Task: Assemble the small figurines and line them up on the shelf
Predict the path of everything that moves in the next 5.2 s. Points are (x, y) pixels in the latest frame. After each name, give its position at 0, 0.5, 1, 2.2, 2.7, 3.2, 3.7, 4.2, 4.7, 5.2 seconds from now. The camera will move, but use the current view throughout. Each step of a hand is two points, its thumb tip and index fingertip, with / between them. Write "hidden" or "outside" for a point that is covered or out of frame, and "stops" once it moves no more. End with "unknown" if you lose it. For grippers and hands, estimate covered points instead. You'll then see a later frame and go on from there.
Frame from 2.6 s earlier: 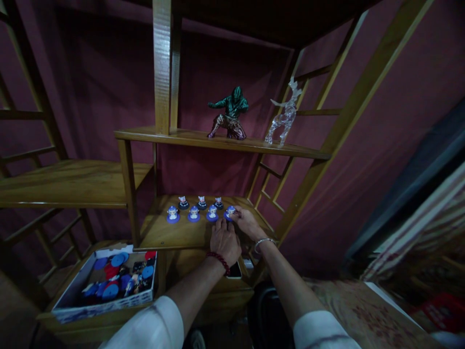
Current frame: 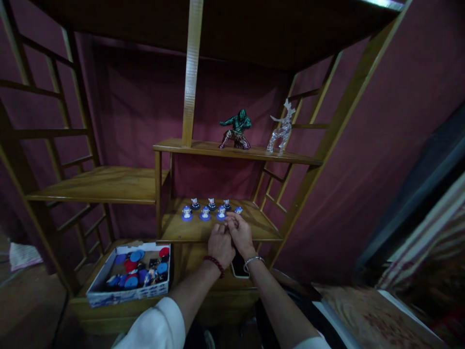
left hand: (231, 240)/(236, 231) (204, 236)/(208, 232) (202, 231)/(205, 225) (202, 228)/(203, 222) (202, 228)/(203, 221) (202, 228)/(203, 223) (202, 228)/(203, 223) stops
right hand: (229, 219)/(226, 214) (213, 220)/(207, 212) (211, 221)/(206, 210) (219, 221)/(217, 211) (221, 219)/(225, 206) (218, 218)/(225, 203) (218, 218)/(224, 206) (235, 219)/(240, 211) (223, 199)/(222, 194) (212, 203)/(207, 199)

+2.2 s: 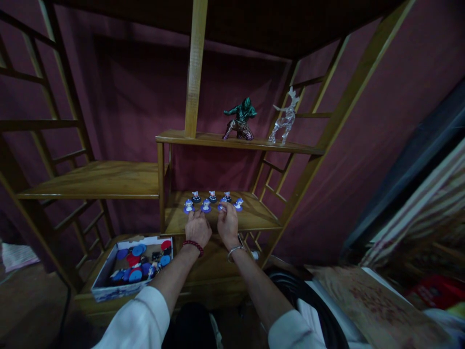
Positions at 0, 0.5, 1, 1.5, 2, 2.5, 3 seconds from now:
right hand: (222, 212)/(219, 203) (223, 211)/(226, 198) (219, 209)/(226, 195) (220, 209)/(225, 197) (237, 210)/(242, 202) (225, 191)/(223, 187) (213, 196)/(208, 191)

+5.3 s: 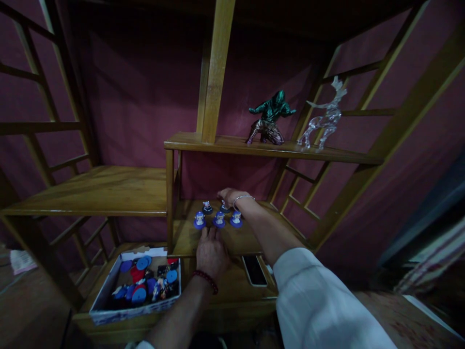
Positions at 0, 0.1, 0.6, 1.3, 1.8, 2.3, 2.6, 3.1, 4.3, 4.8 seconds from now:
right hand: (229, 210)/(218, 202) (224, 208)/(215, 200) (209, 215)/(203, 206) (210, 215)/(202, 207) (209, 214)/(201, 206) (232, 201)/(224, 194) (245, 208)/(237, 201) (247, 216)/(239, 207) (247, 214)/(236, 206) (249, 204)/(243, 199)

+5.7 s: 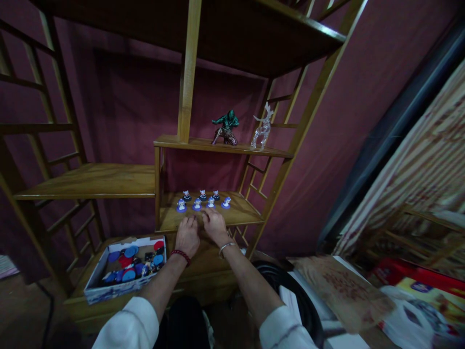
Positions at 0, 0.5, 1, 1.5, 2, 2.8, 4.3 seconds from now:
left hand: (194, 228)/(199, 219) (194, 239)/(199, 228) (176, 256)/(183, 241) (155, 272)/(162, 266) (132, 273)/(134, 273) unknown
right hand: (205, 214)/(200, 210) (200, 237)/(191, 229) (183, 258)/(175, 247) (162, 268)/(155, 263) (151, 274)/(144, 270) (146, 268)/(142, 269) (143, 268)/(139, 266)

